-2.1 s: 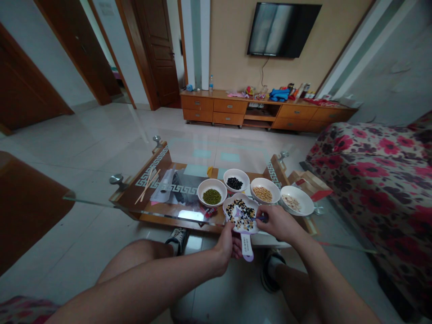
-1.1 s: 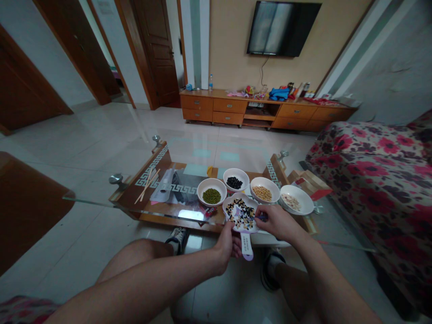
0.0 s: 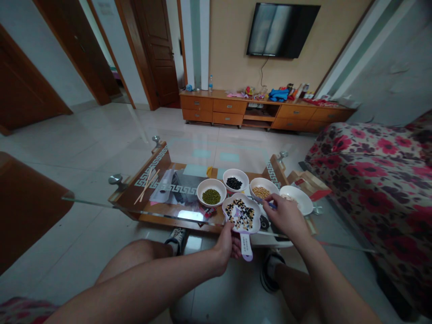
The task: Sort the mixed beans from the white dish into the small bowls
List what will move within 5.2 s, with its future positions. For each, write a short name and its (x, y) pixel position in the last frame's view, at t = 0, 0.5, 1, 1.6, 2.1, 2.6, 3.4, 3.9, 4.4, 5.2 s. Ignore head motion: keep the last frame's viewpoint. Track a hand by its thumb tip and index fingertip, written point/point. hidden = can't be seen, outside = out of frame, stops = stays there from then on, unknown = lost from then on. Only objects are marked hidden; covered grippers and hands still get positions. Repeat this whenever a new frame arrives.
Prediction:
small purple-handled metal spoon: (262, 201) (254, 210) (250, 209) (250, 209) (250, 209) (250, 196) (251, 190) (253, 206) stops
right hand: (264, 201)/(265, 202) (255, 211)/(257, 212) (253, 211)/(254, 212) (252, 211)/(253, 212) (252, 211)/(253, 212) (250, 198)/(250, 197) (253, 194)/(254, 194) (254, 207)/(256, 207) (253, 208)/(254, 209) (252, 208)/(253, 209)

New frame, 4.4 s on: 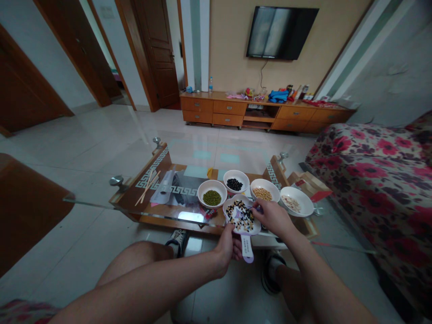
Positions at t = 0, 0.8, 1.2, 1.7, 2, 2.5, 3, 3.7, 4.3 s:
small purple-handled metal spoon: (252, 207) (252, 207) (252, 204) (271, 194) (271, 193) (254, 204) (252, 207) (252, 207) (253, 199)
right hand: (254, 209)/(255, 210) (253, 209)/(253, 210) (254, 207)/(254, 208) (271, 195)/(273, 196) (271, 194)/(273, 195) (255, 207)/(255, 206) (254, 209)/(254, 210) (253, 209)/(253, 210) (253, 203)/(252, 203)

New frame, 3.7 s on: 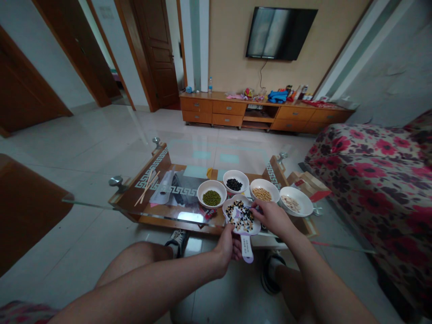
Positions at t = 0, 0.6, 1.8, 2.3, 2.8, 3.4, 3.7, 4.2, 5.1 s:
right hand: (252, 209)/(253, 210) (253, 203)/(252, 203) (249, 209)/(250, 209) (248, 210)/(249, 211) (248, 210)/(249, 211) (247, 210)/(248, 211) stops

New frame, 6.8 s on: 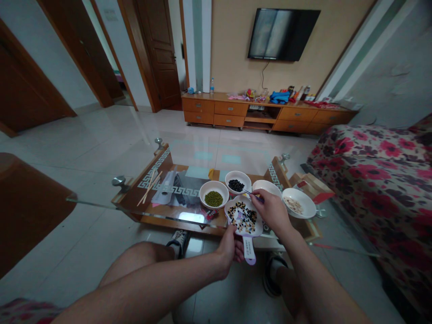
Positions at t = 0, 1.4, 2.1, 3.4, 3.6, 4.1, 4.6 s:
small purple-handled metal spoon: (251, 193) (246, 212) (249, 190) (243, 213) (243, 213) (242, 212) (246, 210)
right hand: (251, 196)/(251, 196) (246, 213)/(247, 215) (249, 191)/(249, 191) (244, 215)/(244, 215) (243, 215)/(244, 215) (243, 214)/(244, 214) (247, 211)/(247, 211)

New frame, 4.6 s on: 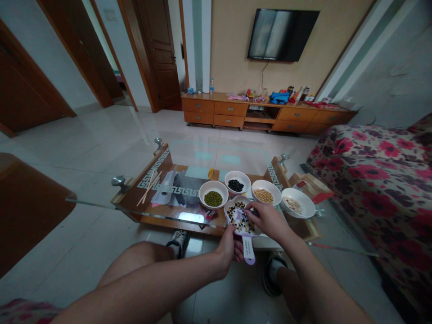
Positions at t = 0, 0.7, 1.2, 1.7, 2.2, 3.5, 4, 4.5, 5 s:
small purple-handled metal spoon: (246, 210) (271, 195) (253, 209) (251, 211) (251, 211) (252, 211) (237, 204) (238, 202) (251, 208)
right hand: (247, 211)/(247, 211) (271, 196)/(273, 198) (254, 211)/(254, 212) (253, 213)/(253, 214) (252, 212)/(252, 214) (253, 213)/(253, 215) (239, 205)/(236, 204) (239, 203)/(238, 201) (251, 209)/(252, 210)

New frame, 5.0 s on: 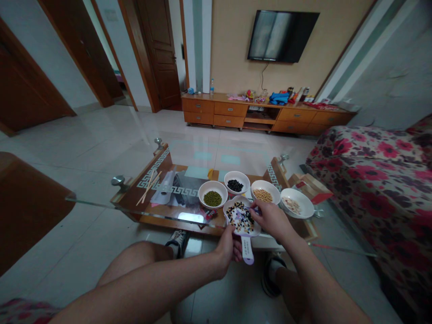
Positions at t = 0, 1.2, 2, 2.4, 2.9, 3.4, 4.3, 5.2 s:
small purple-handled metal spoon: (250, 208) (246, 210) (245, 204) (229, 203) (248, 211) (247, 215) stops
right hand: (250, 209)/(251, 210) (247, 210)/(248, 211) (245, 206)/(243, 205) (230, 205)/(229, 204) (249, 213)/(249, 214) (249, 216)/(248, 216) stops

